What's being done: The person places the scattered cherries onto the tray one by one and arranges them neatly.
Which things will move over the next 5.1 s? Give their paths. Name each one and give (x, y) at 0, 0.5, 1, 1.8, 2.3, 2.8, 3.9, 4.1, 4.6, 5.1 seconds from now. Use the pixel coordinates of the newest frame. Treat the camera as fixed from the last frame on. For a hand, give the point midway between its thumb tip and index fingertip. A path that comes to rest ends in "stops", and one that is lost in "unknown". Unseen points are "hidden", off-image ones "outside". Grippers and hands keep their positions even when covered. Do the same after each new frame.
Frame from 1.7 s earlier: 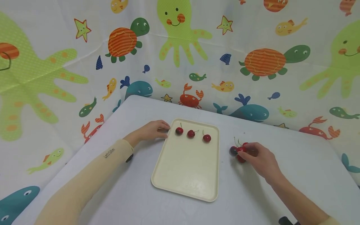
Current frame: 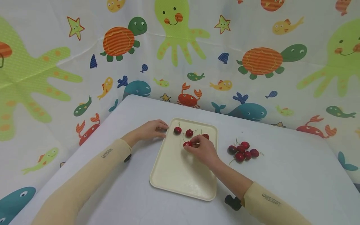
red cherry with stem: (187, 145) (178, 145) (175, 145) (172, 142) (174, 141) (175, 143) stops
right hand: (184, 146) (175, 146) (173, 145) (169, 143) (170, 142) (171, 145) (177, 144) (183, 142) (205, 142) (228, 145)

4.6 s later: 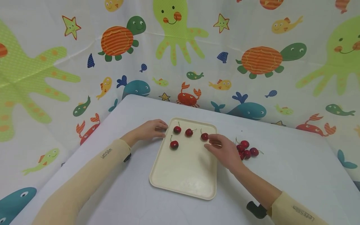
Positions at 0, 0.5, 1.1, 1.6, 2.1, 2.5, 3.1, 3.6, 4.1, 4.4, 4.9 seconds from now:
red cherry with stem: (254, 152) (254, 152) (254, 152) (254, 152) (254, 152) (253, 149) (256, 146) (255, 137) (238, 134) (225, 134) (207, 139)
right hand: (203, 141) (227, 145) (254, 145) (259, 149) (254, 150) (252, 148) (255, 145) (255, 136) (238, 134) (223, 135) (204, 139)

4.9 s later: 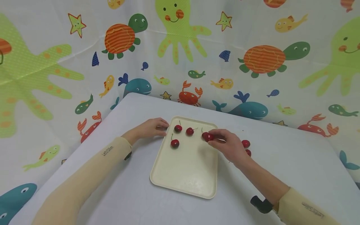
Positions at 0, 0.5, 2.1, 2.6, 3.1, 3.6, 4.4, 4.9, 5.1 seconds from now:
red cherry with stem: (209, 137) (197, 141) (188, 146) stops
right hand: (206, 138) (194, 141) (185, 147) (188, 146) (199, 142) (216, 140) (247, 142) stops

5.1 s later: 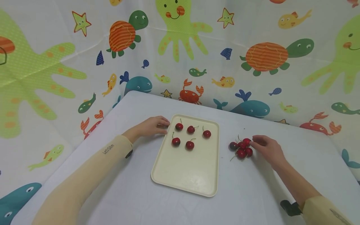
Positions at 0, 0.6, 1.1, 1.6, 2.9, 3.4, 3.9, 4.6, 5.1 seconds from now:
red cherry with stem: (246, 142) (246, 142) (246, 141) (246, 141) (234, 139) stops
right hand: (250, 140) (245, 139) (245, 139) (245, 139) (238, 131) (242, 134) (246, 139) (249, 144) (248, 148)

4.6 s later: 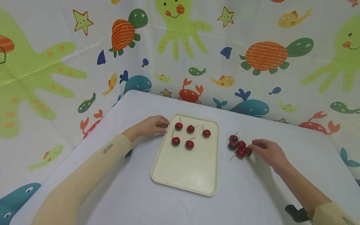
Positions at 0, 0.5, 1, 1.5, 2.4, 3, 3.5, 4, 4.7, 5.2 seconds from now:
red cherry with stem: (248, 151) (248, 151) (248, 151) (249, 151) (242, 134) (225, 132) (217, 134) (209, 137) hidden hidden
right hand: (248, 143) (247, 147) (245, 148) (245, 147) (239, 132) (221, 132) (211, 136) (204, 140) (203, 151) (203, 155)

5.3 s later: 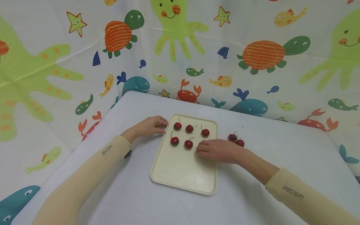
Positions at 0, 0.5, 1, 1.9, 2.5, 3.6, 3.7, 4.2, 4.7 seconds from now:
red cherry with stem: (238, 153) (238, 153) (238, 153) (238, 153) (238, 153) (237, 152) (238, 152) (232, 149) (221, 144)
right hand: (201, 158) (201, 156) (211, 140) (238, 143) (242, 151) (236, 154) (237, 154) (230, 151) (220, 145)

